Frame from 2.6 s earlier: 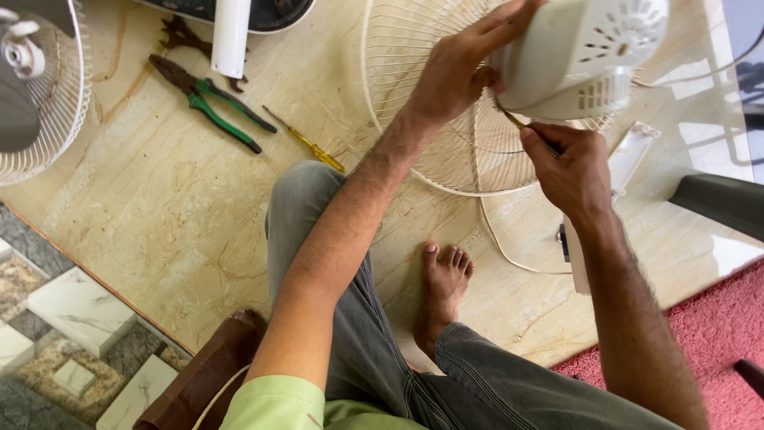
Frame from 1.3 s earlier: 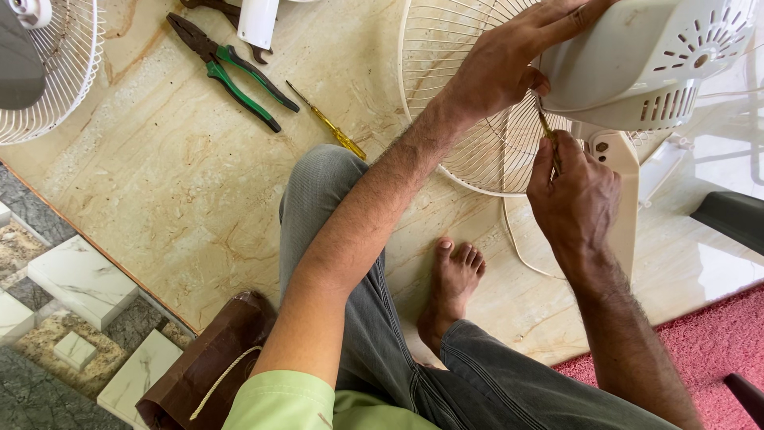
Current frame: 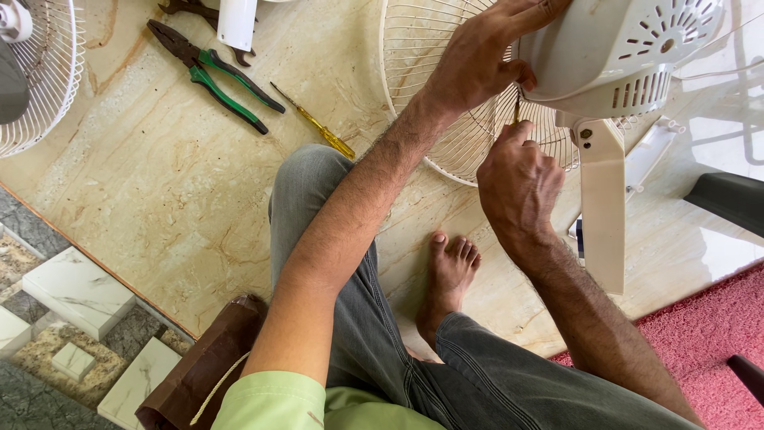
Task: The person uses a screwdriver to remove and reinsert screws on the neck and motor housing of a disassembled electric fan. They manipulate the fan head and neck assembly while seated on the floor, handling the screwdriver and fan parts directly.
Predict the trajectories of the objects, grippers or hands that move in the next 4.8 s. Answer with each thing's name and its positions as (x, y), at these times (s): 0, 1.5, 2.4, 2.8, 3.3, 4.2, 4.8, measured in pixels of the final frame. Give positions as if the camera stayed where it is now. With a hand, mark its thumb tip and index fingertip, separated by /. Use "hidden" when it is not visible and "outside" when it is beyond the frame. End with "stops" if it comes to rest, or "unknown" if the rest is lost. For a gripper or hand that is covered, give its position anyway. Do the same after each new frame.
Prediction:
yellow and dark handled screwdriver: (517, 115) (554, 115) (553, 114) (555, 116) (552, 121) (552, 122) (545, 119)
left hand: (537, 66)/(567, 3) (529, 63)/outside (531, 62)/(563, 1) (531, 68)/(562, 6) (525, 62)/(556, 7) (529, 62)/(550, 8) (521, 55)/(548, 8)
right hand: (504, 130)/(521, 130) (551, 120)/(573, 109) (564, 119)/(561, 129) (563, 124)/(564, 124) (547, 124)/(553, 115) (548, 136)/(559, 119) (541, 133)/(554, 110)

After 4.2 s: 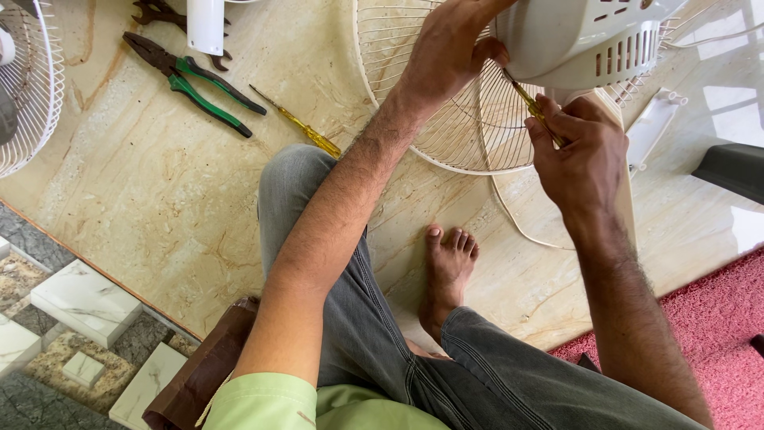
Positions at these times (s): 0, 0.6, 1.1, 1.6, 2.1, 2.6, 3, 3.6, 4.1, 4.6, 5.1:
yellow and dark handled screwdriver: (535, 109) (527, 106) (513, 100) (513, 101) (507, 94) (518, 94) (516, 97) (529, 107) stops
left hand: (508, 48)/outside (500, 41)/outside (492, 34)/outside (493, 32)/outside (493, 35)/outside (498, 40)/outside (502, 49)/outside (504, 60)/(516, 1) (503, 56)/(514, 2) (499, 48)/outside (504, 50)/outside
right hand: (531, 123)/(542, 104) (523, 121)/(535, 96) (514, 115)/(524, 109) (514, 117)/(524, 104) (502, 111)/(517, 100) (517, 91)/(511, 120) (518, 98)/(514, 107) (527, 118)/(540, 105) stops

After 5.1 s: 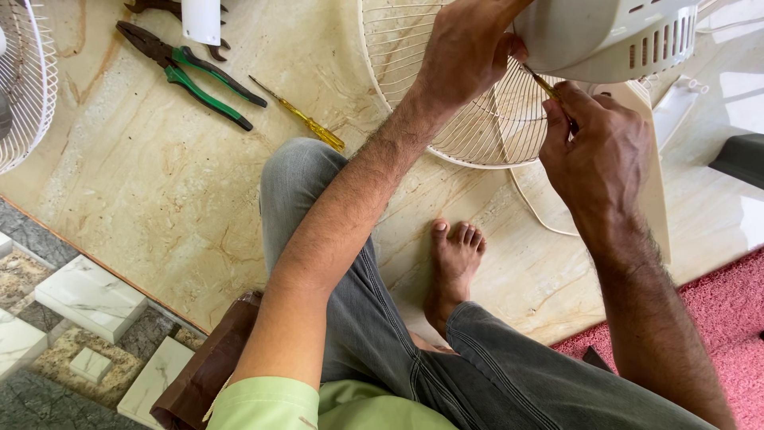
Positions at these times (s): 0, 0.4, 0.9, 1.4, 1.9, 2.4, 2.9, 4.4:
right hand: (552, 107)/(561, 94) (557, 104)/(563, 92) (569, 95)/(563, 104) (555, 115)/(552, 101) (553, 117)/(552, 107) (549, 111)/(552, 102) (542, 105)/(544, 107) (547, 113)/(549, 101)

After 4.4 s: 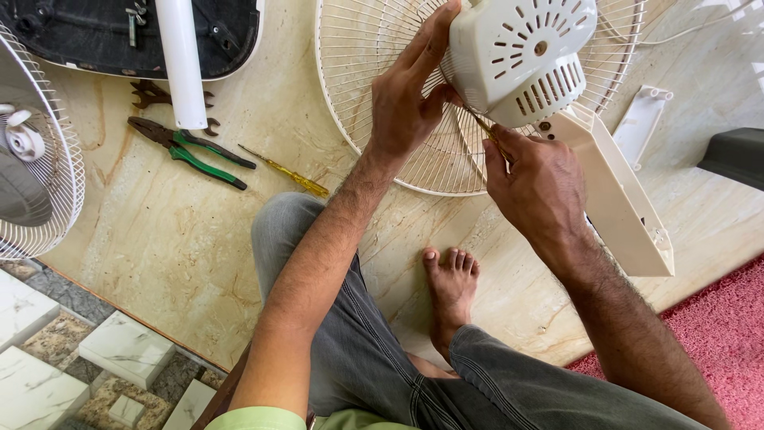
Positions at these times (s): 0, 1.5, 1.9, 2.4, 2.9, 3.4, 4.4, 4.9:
yellow and dark handled screwdriver: (491, 135) (483, 148) (481, 136) (481, 135) (485, 131) (490, 163) (602, 160) (542, 194)
white fan head with rear grille and neck: (516, 72) (518, 78) (523, 83) (526, 87) (528, 90) (517, 82) (493, 85) (485, 83)
left hand: (465, 78)/(445, 23) (464, 86)/(456, 32) (467, 87)/(451, 55) unknown
right hand: (489, 144)/(493, 131) (482, 155)/(486, 160) (487, 145)/(479, 160) (489, 146)/(481, 160) (489, 141)/(479, 154) (502, 169)/(495, 188) (568, 196)/(601, 184) (521, 223)/(545, 218)

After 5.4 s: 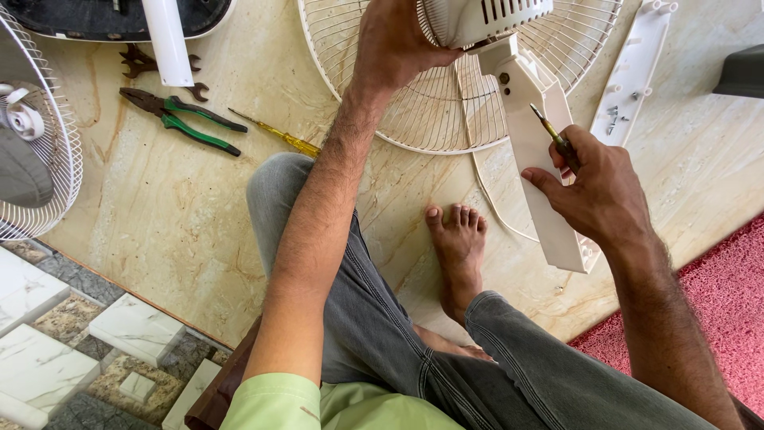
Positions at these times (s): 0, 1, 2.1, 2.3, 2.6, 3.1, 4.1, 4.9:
yellow and dark handled screwdriver: (557, 139) (547, 140) (544, 145) (556, 137) (544, 146) (551, 144) (543, 151) (567, 136)
right hand: (526, 178)/(556, 167) (521, 180)/(550, 167) (517, 182)/(550, 177) (523, 178)/(559, 176) (518, 183)/(552, 180) (519, 177)/(551, 176) (522, 174)/(553, 184) (532, 166)/(558, 170)

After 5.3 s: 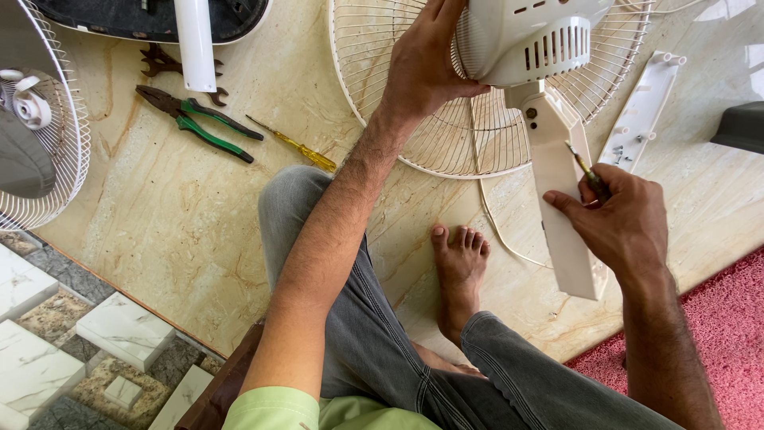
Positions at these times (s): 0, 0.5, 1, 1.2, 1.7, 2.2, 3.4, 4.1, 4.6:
yellow and dark handled screwdriver: (589, 173) (594, 173) (594, 172) (592, 171) (591, 170) (563, 176) (666, 27) (656, 27) (649, 43)
white fan head with rear grille and neck: (525, 48) (524, 48) (526, 47) (521, 46) (524, 44) (522, 32) (556, 25) (552, 23) (550, 19)
left hand: (491, 93)/outside (490, 94)/outside (490, 92)/outside (489, 93)/outside (489, 95)/outside (490, 90)/outside (532, 107)/outside stops
right hand: (553, 198)/(581, 203) (554, 198)/(582, 204) (558, 197)/(588, 205) (558, 199)/(585, 205) (554, 200)/(584, 208) (530, 198)/(562, 212) (559, 72)/outside (549, 79)/outside (559, 78)/(621, 43)

